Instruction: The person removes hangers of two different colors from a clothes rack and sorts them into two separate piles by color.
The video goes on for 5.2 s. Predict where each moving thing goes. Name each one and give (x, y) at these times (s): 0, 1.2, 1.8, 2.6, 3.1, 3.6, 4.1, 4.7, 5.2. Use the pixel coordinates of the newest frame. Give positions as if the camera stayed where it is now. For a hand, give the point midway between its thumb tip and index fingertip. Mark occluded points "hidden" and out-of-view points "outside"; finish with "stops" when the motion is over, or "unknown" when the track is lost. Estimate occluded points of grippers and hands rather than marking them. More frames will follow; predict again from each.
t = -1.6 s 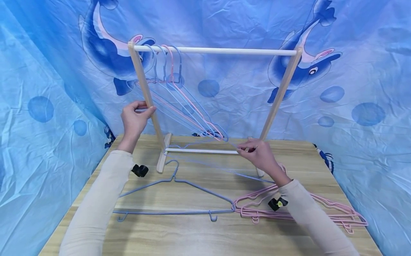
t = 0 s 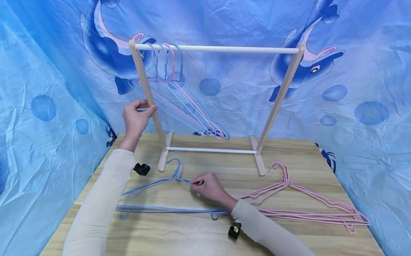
blue wire hanger with notched shoulders: (177, 192) (167, 196) (171, 196) stops
right hand: (186, 187) (175, 191) (179, 191) (185, 184) (193, 162) (200, 112) (198, 102) (196, 104) (199, 100)

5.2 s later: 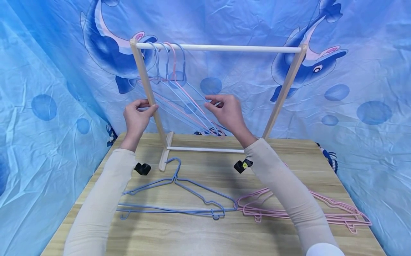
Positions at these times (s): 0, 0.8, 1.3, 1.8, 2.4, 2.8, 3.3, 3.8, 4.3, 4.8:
blue wire hanger: (187, 95) (201, 90) (215, 103) (219, 114) (217, 128) (213, 143) (205, 166) (191, 179) (186, 189) (182, 193)
right hand: (201, 100) (219, 94) (235, 107) (240, 117) (239, 130) (233, 145) (223, 165) (211, 178) (203, 186) (198, 188)

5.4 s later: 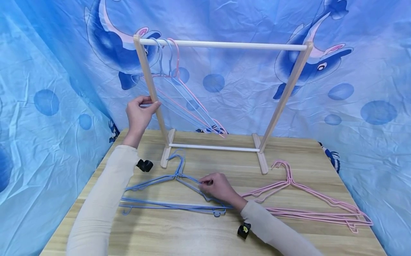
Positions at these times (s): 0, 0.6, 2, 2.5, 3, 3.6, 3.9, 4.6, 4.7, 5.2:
pink wire hanger: (180, 92) (180, 92) (180, 92) (180, 92) (180, 92) (181, 92) (181, 92) (183, 91) (183, 91) (187, 84)
right hand: (195, 186) (192, 188) (210, 136) (206, 101) (198, 98) (196, 99) (195, 98) (199, 97) (199, 97) (205, 90)

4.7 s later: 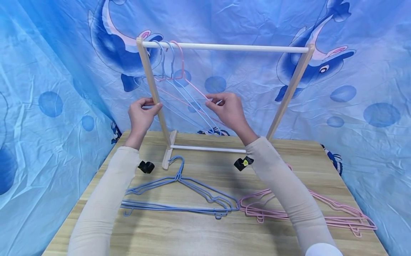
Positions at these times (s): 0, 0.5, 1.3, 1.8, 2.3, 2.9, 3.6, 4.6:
pink wire hanger: (185, 93) (189, 86) (205, 85) (225, 89) (246, 103) (271, 121) (285, 156) (299, 185)
right hand: (201, 99) (207, 93) (228, 91) (250, 94) (272, 110) (299, 128) (315, 162) (326, 185)

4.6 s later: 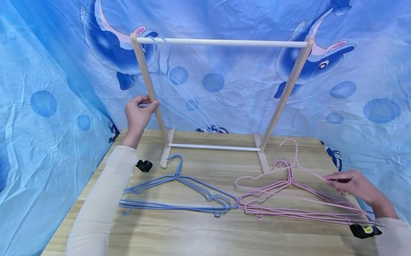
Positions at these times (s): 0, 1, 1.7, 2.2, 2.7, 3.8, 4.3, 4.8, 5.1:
pink wire hanger: (298, 183) (297, 198) stops
right hand: (326, 183) (324, 197) (318, 197) (316, 191) (293, 154) (205, 95) (187, 93) stops

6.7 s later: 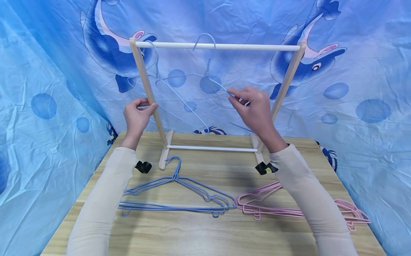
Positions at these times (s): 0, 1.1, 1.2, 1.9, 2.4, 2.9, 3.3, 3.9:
light blue wire hanger: (205, 95) (214, 123) (214, 126) (204, 150) (190, 167) (182, 181) (177, 186) (176, 188)
right hand: (225, 93) (232, 117) (231, 120) (222, 144) (208, 162) (197, 173) (192, 178) (188, 181)

